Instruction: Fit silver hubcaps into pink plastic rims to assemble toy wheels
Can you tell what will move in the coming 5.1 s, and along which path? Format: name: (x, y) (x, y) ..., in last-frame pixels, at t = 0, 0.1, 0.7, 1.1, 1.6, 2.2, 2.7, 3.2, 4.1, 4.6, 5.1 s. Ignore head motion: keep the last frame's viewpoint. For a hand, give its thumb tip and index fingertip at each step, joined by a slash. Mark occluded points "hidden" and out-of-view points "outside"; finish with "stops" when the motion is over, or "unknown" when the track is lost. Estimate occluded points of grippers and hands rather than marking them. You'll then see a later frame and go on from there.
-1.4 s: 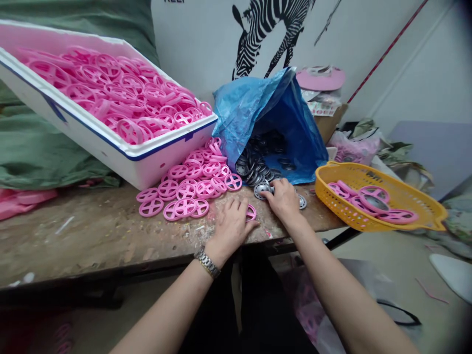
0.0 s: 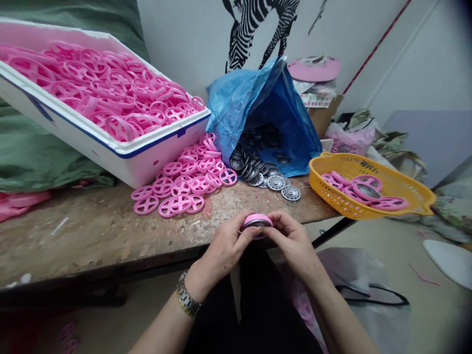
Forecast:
pink plastic rim: (257, 224) (257, 227) (260, 228) (260, 228) (283, 209) (363, 178) stops
silver hubcap: (257, 229) (257, 231) (261, 231) (261, 231) (283, 210) hidden hidden hidden hidden hidden hidden
pink plastic rim: (228, 177) (228, 177) (228, 177) (228, 177) (228, 177) (231, 180) (242, 211) (242, 210) (252, 222) (259, 231) (263, 234)
silver hubcap: (291, 194) (291, 194) (291, 194) (291, 194) (291, 194) (291, 194) (289, 193) (294, 195) (269, 218) (262, 232) (264, 239)
left hand: (260, 227)/(264, 222) (260, 227)/(263, 227) (258, 227)/(264, 224) (256, 226)/(262, 225) (274, 221)/(272, 196) (228, 186)/(228, 187) (244, 219)/(244, 217) (250, 220)/(244, 201) (245, 211)/(256, 213) (255, 221)/(262, 221) (262, 232)/(269, 231)
right hand: (260, 227)/(263, 225) (260, 230)/(262, 226) (262, 227)/(264, 226) (261, 232)/(261, 229) (286, 211)/(286, 207) (290, 205)/(289, 198) (282, 196)/(290, 187) (293, 196)/(289, 195) (275, 215)/(277, 220) (264, 228)/(263, 218) (266, 237)/(266, 230)

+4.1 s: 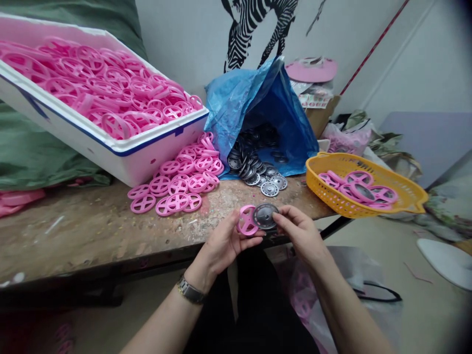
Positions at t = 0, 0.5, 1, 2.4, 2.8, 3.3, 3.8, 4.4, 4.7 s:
pink plastic rim: (249, 220) (256, 229) (260, 232) (269, 240) (315, 201) (384, 193) stops
silver hubcap: (265, 216) (258, 230) (260, 237) (273, 247) (321, 205) hidden hidden hidden hidden
pink plastic rim: hidden hidden hidden hidden (209, 183) (210, 181) (222, 187) (239, 209) (244, 213)
silver hubcap: (270, 189) (270, 189) (270, 189) (270, 189) (270, 189) (270, 189) (268, 190) (278, 186) (268, 206)
left hand: (242, 209)/(253, 211) (251, 219)/(258, 219) (258, 230)/(266, 229) (268, 245)/(271, 232) (256, 216)/(254, 199) (220, 185)/(211, 165) (227, 189)/(223, 174) (245, 219)/(233, 194) (249, 226)/(239, 198)
right hand: (272, 213)/(274, 218) (260, 226)/(260, 216) (262, 235)/(263, 229) (273, 239)/(270, 240) (320, 202)/(316, 197) (287, 197)/(283, 195) (262, 195)/(269, 186) (277, 185)/(275, 187) (269, 202)/(264, 200)

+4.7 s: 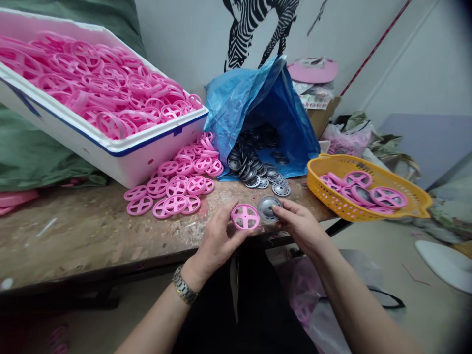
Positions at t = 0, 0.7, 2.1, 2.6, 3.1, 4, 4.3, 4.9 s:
pink plastic rim: (245, 217) (260, 231) (260, 248) (390, 175) (373, 204) stops
silver hubcap: (269, 209) (260, 233) (260, 248) (387, 178) hidden hidden hidden hidden
pink plastic rim: hidden hidden (188, 205) (188, 205) (183, 202) (234, 213) (235, 209) (247, 225)
silver hubcap: (281, 189) (281, 189) (281, 189) (281, 189) (281, 189) (282, 190) (279, 196) (259, 222)
left hand: (249, 230)/(239, 201) (259, 235)/(259, 222) (261, 250)/(264, 237) (223, 198)/(221, 190) (204, 190)/(203, 191) (241, 222)/(234, 203) (243, 214)/(233, 196) (239, 215)/(253, 214)
right hand: (271, 206)/(265, 203) (261, 231)/(261, 220) (265, 237)/(259, 239) (384, 177)/(364, 174) (288, 202)/(286, 198) (281, 190)/(285, 181) (281, 192)/(283, 188) (260, 219)/(265, 220)

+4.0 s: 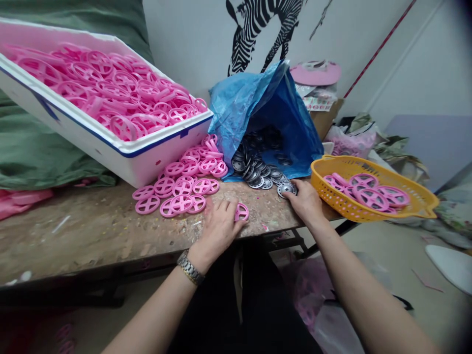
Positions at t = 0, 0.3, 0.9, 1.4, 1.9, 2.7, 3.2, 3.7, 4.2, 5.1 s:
pink plastic rim: (239, 211) (240, 207) (252, 223) (262, 230) (264, 239) (263, 234) (263, 228) (267, 230) (256, 230) (404, 199)
silver hubcap: (286, 190) (283, 196) (264, 220) (262, 232) (264, 244) (263, 235) (263, 230) (268, 232) (256, 231) (404, 202)
left hand: (245, 221)/(239, 202) (248, 213)/(238, 195) (244, 214)/(258, 213) (255, 221)/(262, 223) (262, 230)/(261, 243) (263, 240)/(264, 229) (263, 233)/(264, 219) (266, 237)/(270, 223) (257, 241)/(255, 214) (207, 191)/(205, 191)
right hand: (285, 191)/(289, 181) (285, 192)/(287, 188) (265, 217)/(270, 219) (263, 228)/(267, 222) (264, 240)/(268, 237) (264, 238)/(264, 229) (265, 232)/(265, 224) (273, 230)/(270, 229) (260, 239)/(258, 227) (379, 181)/(351, 178)

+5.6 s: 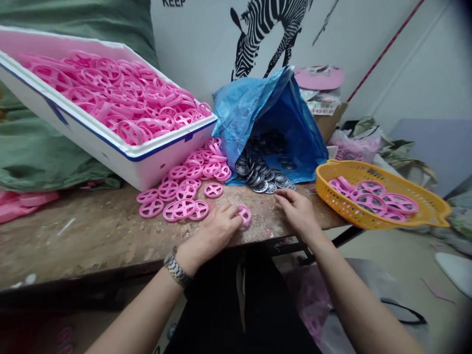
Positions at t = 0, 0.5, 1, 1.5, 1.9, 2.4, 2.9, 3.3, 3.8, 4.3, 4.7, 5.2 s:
pink plastic rim: (241, 216) (243, 218) (242, 219) (249, 224) (255, 230) (265, 230) (267, 238) (265, 241) (262, 249) (264, 244) (262, 244) (328, 205)
silver hubcap: (268, 187) (266, 183) (268, 196) (252, 224) (255, 227) (265, 233) (267, 241) (265, 243) (262, 250) (264, 244) (262, 246) (330, 206)
left hand: (239, 222)/(240, 225) (250, 229)/(243, 206) (248, 227)/(240, 201) (255, 235)/(251, 206) (257, 240)/(257, 209) (263, 239)/(258, 218) (264, 238)/(266, 237) (266, 237)/(266, 240) (261, 234)/(261, 248) (264, 252)/(267, 234) (260, 253)/(266, 234) (247, 223)/(249, 209)
right hand: (277, 195)/(273, 194) (260, 186)/(266, 178) (277, 194)/(276, 192) (270, 230)/(256, 230) (271, 224)/(270, 210) (268, 225)/(264, 225) (268, 235)/(265, 234) (265, 237)/(263, 238) (261, 243)/(259, 244) (272, 235)/(263, 239) (265, 240)/(260, 239) (332, 204)/(331, 199)

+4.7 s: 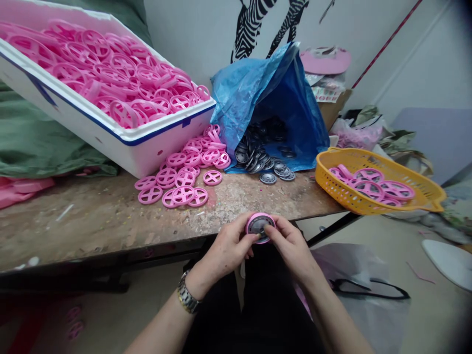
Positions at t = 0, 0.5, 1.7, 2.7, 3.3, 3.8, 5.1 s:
pink plastic rim: (260, 227) (327, 189) (367, 188) stops
silver hubcap: (260, 229) (329, 190) (367, 189) stops
pink plastic rim: (212, 177) (212, 177) (232, 185) (251, 205) (257, 209) (262, 214) (302, 192)
silver hubcap: (268, 177) (268, 177) (268, 178) (259, 200) (259, 211) (262, 217) (303, 194)
left hand: (258, 236)/(264, 219) (246, 208)/(247, 195) (229, 192)/(228, 190) (252, 213)/(252, 186) (264, 222)/(255, 200) (262, 221)/(264, 211) (257, 217)/(254, 198)
right hand: (263, 224)/(258, 224) (330, 188)/(330, 184) (268, 183)/(266, 183) (262, 196)/(265, 202) (263, 204)/(261, 201) (263, 217)/(260, 208) (313, 188)/(309, 188)

